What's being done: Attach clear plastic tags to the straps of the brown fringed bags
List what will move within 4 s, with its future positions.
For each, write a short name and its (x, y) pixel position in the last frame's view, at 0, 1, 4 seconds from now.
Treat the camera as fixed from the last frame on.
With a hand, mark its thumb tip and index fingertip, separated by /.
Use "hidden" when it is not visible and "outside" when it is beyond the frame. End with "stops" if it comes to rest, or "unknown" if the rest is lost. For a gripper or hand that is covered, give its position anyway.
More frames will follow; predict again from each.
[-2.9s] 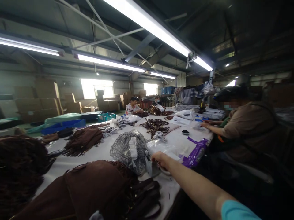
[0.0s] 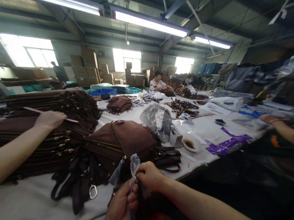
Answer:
left hand: (135, 179)/(136, 183) (133, 178)/(135, 181) (119, 160)/(118, 157)
right hand: (138, 176)/(134, 179) (135, 180)/(137, 182) (143, 150)/(139, 151)

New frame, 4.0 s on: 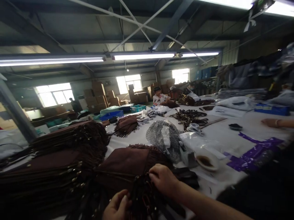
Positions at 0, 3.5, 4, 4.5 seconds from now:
small clear plastic sleeve: hidden hidden (222, 153) (160, 202)
right hand: (152, 177)/(149, 179) (210, 145)/(211, 145) (217, 145)/(216, 151) (165, 202)/(166, 209)

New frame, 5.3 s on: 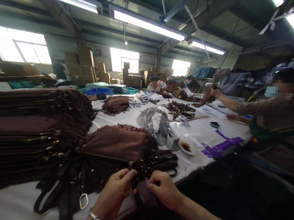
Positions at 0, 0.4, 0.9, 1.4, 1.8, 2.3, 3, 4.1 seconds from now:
small clear plastic sleeve: (145, 192) (147, 195) (148, 198) (144, 201) (137, 192) (135, 186) (130, 179) (129, 172)
left hand: (137, 170)/(135, 177) (140, 167)/(137, 176) (140, 168)/(138, 175) (140, 171)/(139, 175) (130, 178)/(132, 177) (128, 175)/(129, 179) (127, 172)/(127, 178) (131, 171)/(134, 171)
right hand: (148, 185)/(148, 190) (150, 190)/(150, 195) (150, 192)/(150, 196) (144, 188)/(144, 193) (139, 178)/(138, 183) (137, 176)/(138, 182) (135, 175)/(136, 181) (132, 169)/(132, 167)

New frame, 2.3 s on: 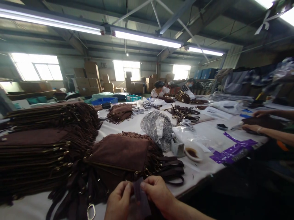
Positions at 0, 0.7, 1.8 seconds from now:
small clear plastic sleeve: (140, 196) (136, 188) (134, 181)
left hand: (133, 184)/(135, 188) (132, 180)/(133, 187) (136, 180)/(139, 180)
right hand: (142, 185)/(143, 191) (140, 184)/(142, 190) (137, 177)/(137, 175)

